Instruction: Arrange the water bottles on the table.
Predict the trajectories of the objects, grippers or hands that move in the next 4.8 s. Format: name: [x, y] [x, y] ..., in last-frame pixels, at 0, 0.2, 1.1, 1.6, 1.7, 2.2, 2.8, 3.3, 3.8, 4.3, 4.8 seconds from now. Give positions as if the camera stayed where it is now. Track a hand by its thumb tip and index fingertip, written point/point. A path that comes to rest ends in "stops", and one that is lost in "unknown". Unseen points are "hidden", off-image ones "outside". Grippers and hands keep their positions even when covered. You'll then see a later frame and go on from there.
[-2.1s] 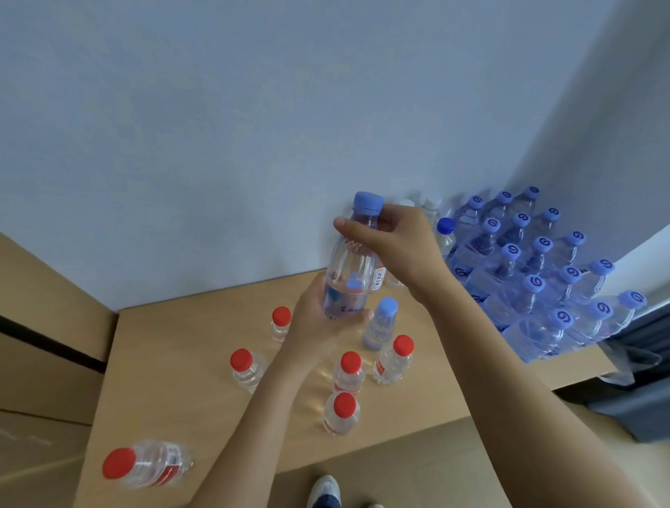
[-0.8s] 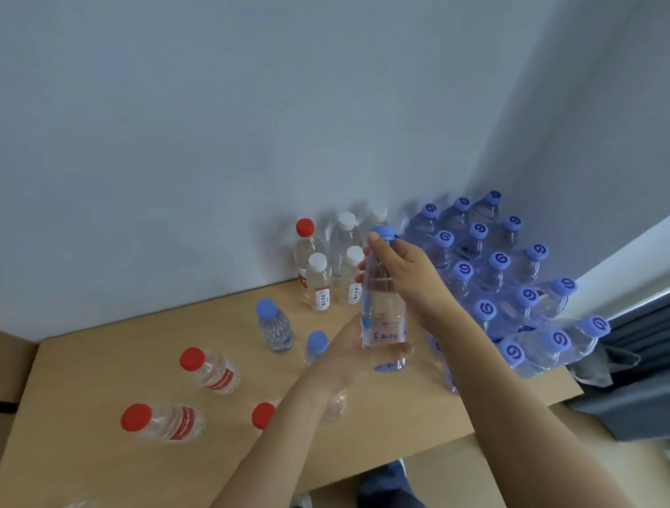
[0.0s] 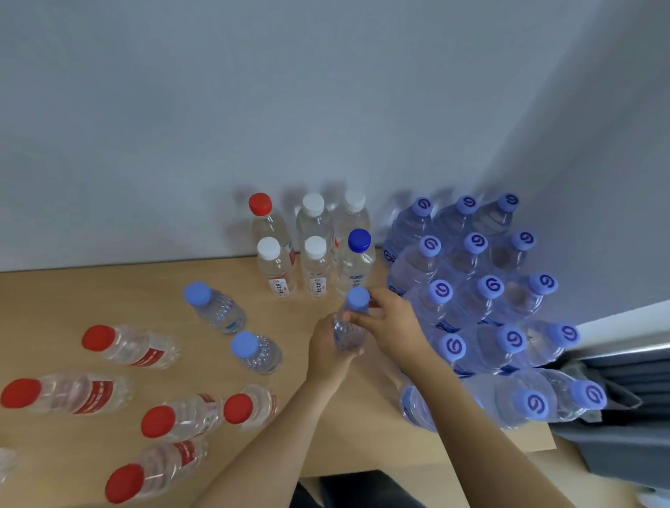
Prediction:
small clear bottle with light blue cap: [352, 319] [354, 317] [347, 301] stops
small clear bottle with light blue cap: [215, 308] [215, 308] [215, 308] [215, 308] [215, 308] [202, 305] [157, 255] [138, 258] [197, 274] [304, 299] [314, 329]
left hand: [362, 352]/[359, 322] [366, 339]/[367, 315] [340, 312]/[321, 287] [188, 309]/[163, 285] [167, 321]/[144, 296] [149, 336]/[119, 313] [212, 319]/[187, 286] [214, 337]/[209, 319] [261, 337]/[238, 318] [328, 352]/[318, 318] [332, 354]/[317, 329]
right hand: [346, 312]/[356, 307] [352, 309]/[363, 306] [344, 283]/[356, 261] [204, 297]/[217, 266] [189, 306]/[201, 271] [188, 297]/[197, 282] [94, 169]/[183, 214] [93, 141]/[114, 180] [174, 170]/[192, 198] [282, 257]/[304, 273] [306, 321]/[312, 311]

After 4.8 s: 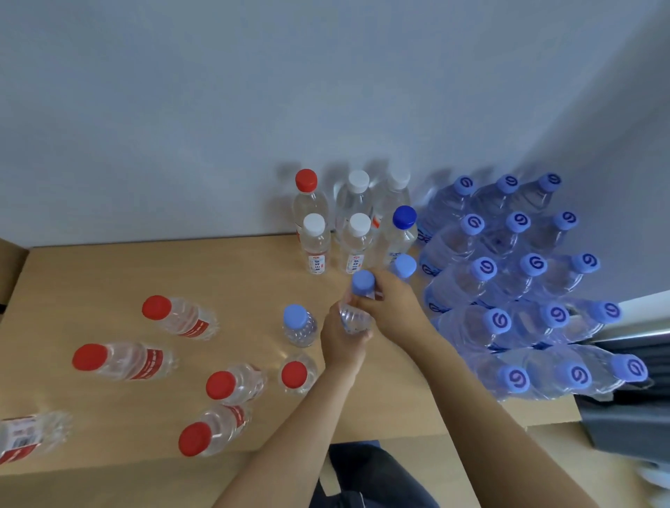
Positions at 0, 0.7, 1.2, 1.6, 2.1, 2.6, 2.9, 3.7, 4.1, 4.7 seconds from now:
small clear bottle with light blue cap: [357, 304] [350, 282] [352, 273] [344, 275] stops
small clear bottle with light blue cap: [299, 325] [299, 325] [299, 325] [299, 325] [299, 325] [296, 314] [287, 275] [287, 265] [288, 269] [305, 289]
left hand: [369, 328]/[355, 305] [354, 287]/[349, 297] [352, 275]/[342, 280] unknown
right hand: [351, 296]/[356, 287] [353, 280]/[360, 264] [349, 272]/[361, 251] [339, 233]/[351, 216] [283, 283]/[297, 266] [279, 317]/[285, 299] [262, 252]/[273, 248] [268, 178]/[250, 199] [266, 185]/[252, 208] [285, 270]/[297, 275]

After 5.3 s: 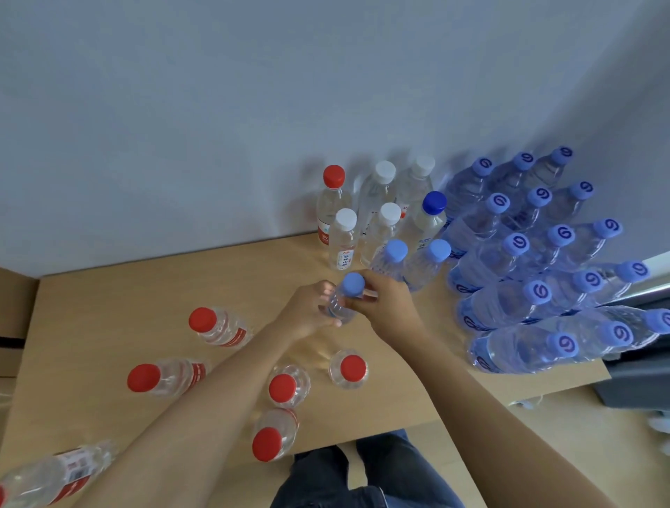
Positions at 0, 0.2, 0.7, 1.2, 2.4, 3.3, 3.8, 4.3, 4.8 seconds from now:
small clear bottle with light blue cap: [344, 297] [343, 289] [344, 273] [346, 272] stops
small red-capped bottle with red label: [349, 369] [349, 369] [349, 369] [349, 369] [361, 368] [521, 388] [506, 377] [474, 358] [450, 345]
left hand: [338, 326]/[335, 298] [338, 316]/[336, 295] [340, 302]/[339, 290] [327, 304]/[315, 273] [292, 378]/[282, 349] [585, 467]/[567, 425] [562, 448]/[521, 389] [500, 409]/[473, 369] [449, 386]/[443, 344]
right hand: [341, 300]/[345, 285] [339, 289]/[346, 277] [343, 269]/[357, 255] [337, 270]/[358, 245] [349, 355]/[356, 347] [525, 295]/[498, 331] [505, 287]/[491, 317] [478, 301]/[462, 315] [460, 336]/[458, 325]

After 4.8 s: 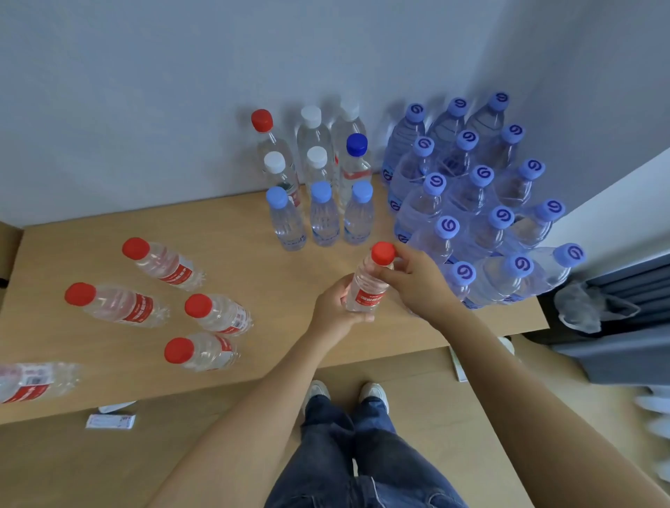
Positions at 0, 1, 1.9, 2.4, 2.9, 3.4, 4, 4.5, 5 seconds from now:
small red-capped bottle with red label: [370, 281] [366, 240] [371, 232] stops
small red-capped bottle with red label: [220, 314] [220, 314] [220, 314] [220, 314] [217, 311] [222, 272] [261, 272] [279, 281] [320, 278]
left hand: [374, 322]/[370, 283] [375, 265]/[358, 248] [324, 271]/[304, 247] [192, 316]/[164, 296] [140, 332]/[124, 313] [195, 317]/[171, 278] [290, 317]/[284, 284] [311, 320]/[301, 288] [342, 326]/[329, 292]
right hand: [368, 265]/[371, 258] [360, 233]/[367, 219] [357, 218]/[369, 182] [241, 299]/[245, 261] [188, 327]/[190, 301] [198, 252]/[195, 238] [222, 198]/[225, 221] [254, 200]/[255, 235] [306, 256]/[313, 261]

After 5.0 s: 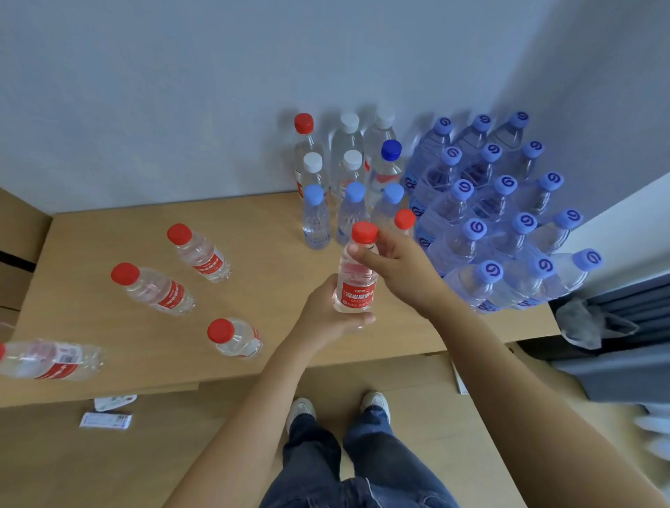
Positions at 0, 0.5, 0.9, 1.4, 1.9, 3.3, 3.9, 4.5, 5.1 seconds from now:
small red-capped bottle with red label: [357, 270] [361, 289] [362, 283] [360, 258] [354, 241] [366, 234] stops
small red-capped bottle with red label: [234, 337] [234, 337] [234, 337] [234, 337] [234, 337] [234, 337] [230, 321] [266, 317] [296, 306]
left hand: [374, 317]/[360, 286] [376, 320]/[365, 293] [375, 297]/[366, 272] [362, 275]/[354, 262] [356, 258]/[350, 252] [203, 349]/[183, 324] [254, 372]/[246, 339] [278, 363]/[282, 336] [311, 348]/[304, 318]
right hand: [351, 246]/[354, 252] [350, 281]/[354, 267] [356, 276]/[361, 254] [357, 248]/[365, 229] [355, 232]/[365, 223] [192, 338]/[204, 308] [209, 288]/[205, 284] [257, 254]/[251, 264] [291, 266]/[292, 256]

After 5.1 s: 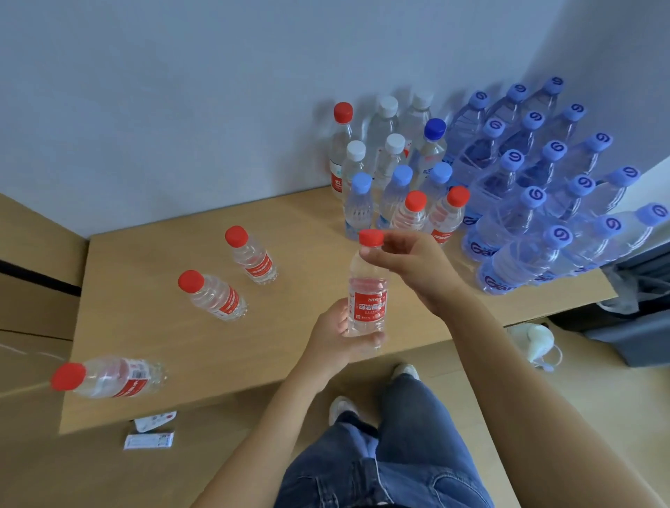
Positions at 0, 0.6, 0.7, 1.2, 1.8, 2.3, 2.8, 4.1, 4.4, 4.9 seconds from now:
small red-capped bottle with red label: [367, 293] [369, 261] [369, 257] [365, 234] [364, 226] [367, 219] stops
small red-capped bottle with red label: [251, 255] [251, 255] [251, 255] [251, 255] [251, 255] [251, 255] [251, 255] [319, 275] [355, 276] [437, 261]
left hand: [387, 335]/[372, 306] [379, 298]/[368, 271] [379, 293]/[368, 265] [376, 261]/[362, 247] [372, 261]/[354, 247] [339, 272]/[318, 249] [279, 296]/[255, 282] [344, 310]/[325, 289] [378, 316]/[363, 292] [459, 296]/[441, 273]
right hand: [362, 253]/[359, 243] [367, 254]/[371, 230] [365, 249]/[369, 226] [364, 228]/[369, 214] [363, 221]/[369, 204] [347, 215]/[357, 185] [274, 241]/[279, 210] [298, 234]/[299, 244] [345, 221]/[339, 236] [450, 211]/[438, 221]

